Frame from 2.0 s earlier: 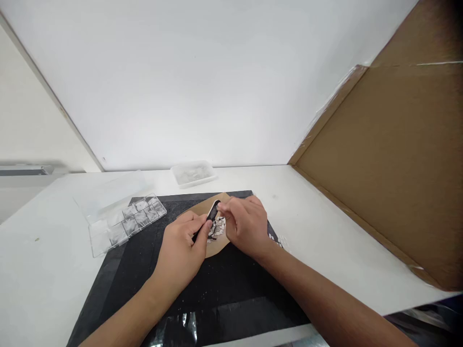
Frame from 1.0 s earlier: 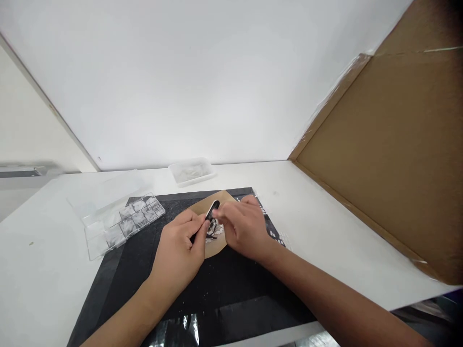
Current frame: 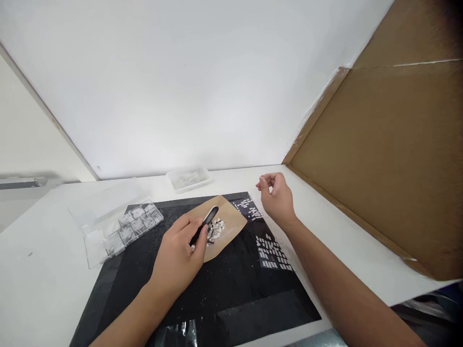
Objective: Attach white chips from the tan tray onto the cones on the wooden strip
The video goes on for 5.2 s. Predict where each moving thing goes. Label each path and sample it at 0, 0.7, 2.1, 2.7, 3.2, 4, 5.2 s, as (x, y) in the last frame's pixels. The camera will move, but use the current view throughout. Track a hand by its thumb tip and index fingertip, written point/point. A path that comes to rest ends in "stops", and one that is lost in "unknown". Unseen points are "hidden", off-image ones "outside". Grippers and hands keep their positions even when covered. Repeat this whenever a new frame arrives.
black curved nail file: (206, 222) (193, 215) (186, 204) (191, 206) (191, 206) (194, 208) (210, 216)
left hand: (204, 227)/(210, 227) (201, 222)/(199, 207) (189, 215)/(189, 209) (192, 216)/(193, 220) (191, 216)/(193, 220) (193, 217)/(192, 227) (211, 225)/(214, 225)
right hand: (261, 178)/(262, 179) (269, 187)/(266, 188) (254, 197)/(257, 198) (250, 191)/(244, 196) (247, 210)/(244, 203) (252, 200)/(254, 200) (223, 211)/(223, 214)

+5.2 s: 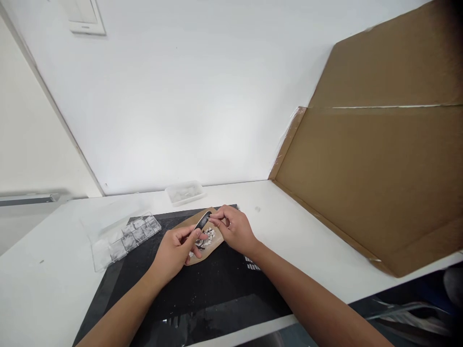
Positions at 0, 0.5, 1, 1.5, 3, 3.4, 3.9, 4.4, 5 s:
left hand: (202, 229)/(206, 231) (201, 230)/(206, 233) (201, 228)/(206, 235) (200, 230)/(206, 238) (200, 232)/(206, 228) (199, 234)/(205, 226) (195, 230)/(201, 221) (194, 229)/(198, 223) (193, 229)/(198, 224)
right hand: (212, 218)/(212, 221) (208, 225)/(209, 229) (210, 217)/(214, 226) (209, 217)/(213, 226) (208, 218)/(212, 226) (207, 221)/(211, 229) (244, 193)/(246, 194) (248, 202)/(249, 201) (246, 210)/(246, 210)

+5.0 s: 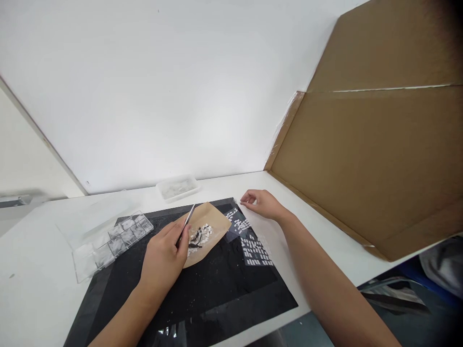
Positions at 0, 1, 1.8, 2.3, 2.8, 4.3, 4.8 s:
left hand: (188, 229)/(193, 223) (186, 227)/(190, 221) (186, 227)/(190, 221) (187, 227)/(190, 222) (186, 227)/(190, 223) (185, 226)/(188, 225) (185, 224)/(183, 223)
right hand: (243, 203)/(243, 203) (246, 194)/(244, 200) (243, 200)/(249, 205) (244, 201)/(248, 203) (253, 191)/(246, 193) (260, 181)/(254, 187) (258, 197)/(258, 193)

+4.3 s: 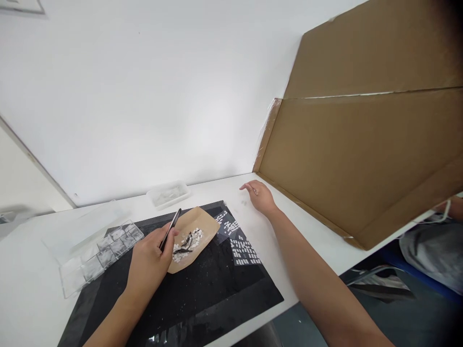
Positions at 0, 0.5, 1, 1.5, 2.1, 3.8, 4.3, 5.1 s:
right hand: (246, 183)/(241, 190) (246, 199)/(246, 195) (244, 206)/(246, 203) (250, 204)/(244, 199) (245, 205)/(242, 197) (107, 263)/(107, 258) (111, 260)/(109, 257) (95, 246)/(96, 240)

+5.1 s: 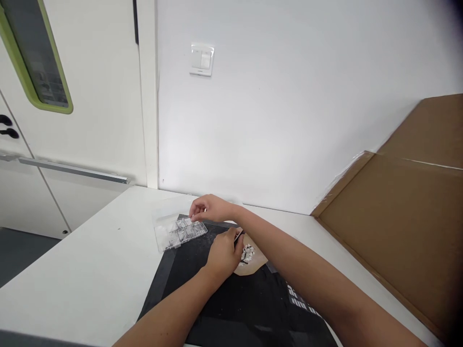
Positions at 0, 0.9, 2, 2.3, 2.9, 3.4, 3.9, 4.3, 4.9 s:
black curved nail file: (238, 236) (247, 234) (252, 242) (253, 244) (255, 244) (255, 244) (255, 244) (254, 246) (252, 244)
left hand: (241, 237)/(243, 241) (252, 237)/(251, 239) (256, 245)/(254, 253) (257, 248)/(256, 259) (257, 250)/(259, 261) (257, 250)/(257, 261) (257, 250)/(256, 260) stops
right hand: (192, 222)/(191, 218) (262, 238)/(264, 242) (267, 240)/(266, 247) (265, 239)/(262, 245) (265, 238)/(264, 245) (262, 240)/(263, 249) (265, 238)/(265, 246) (265, 239)/(265, 247) (267, 240)/(265, 241)

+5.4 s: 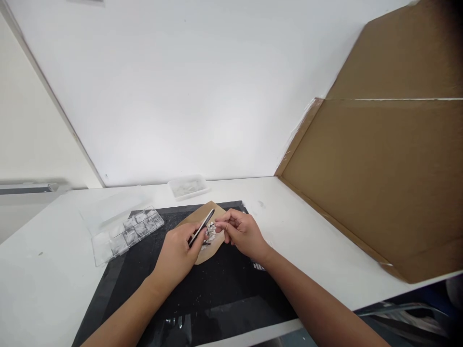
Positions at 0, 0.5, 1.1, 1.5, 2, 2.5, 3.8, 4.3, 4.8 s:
black curved nail file: (202, 227) (198, 223) (208, 227) (209, 227) (209, 228) (209, 227) (162, 209) (179, 213) (180, 214)
left hand: (206, 230)/(207, 237) (203, 228)/(205, 230) (209, 233)/(209, 245) (209, 233)/(209, 247) (208, 234)/(209, 248) (209, 234)/(210, 248) (159, 199)/(168, 198) (179, 206)/(178, 198) (182, 212)/(187, 214)
right hand: (217, 221)/(217, 223) (219, 216)/(216, 216) (219, 218)/(219, 223) (218, 220)/(218, 225) (218, 221)/(219, 227) (217, 221)/(218, 228) (224, 213)/(225, 218) (206, 227)/(208, 231) (207, 227)/(211, 232)

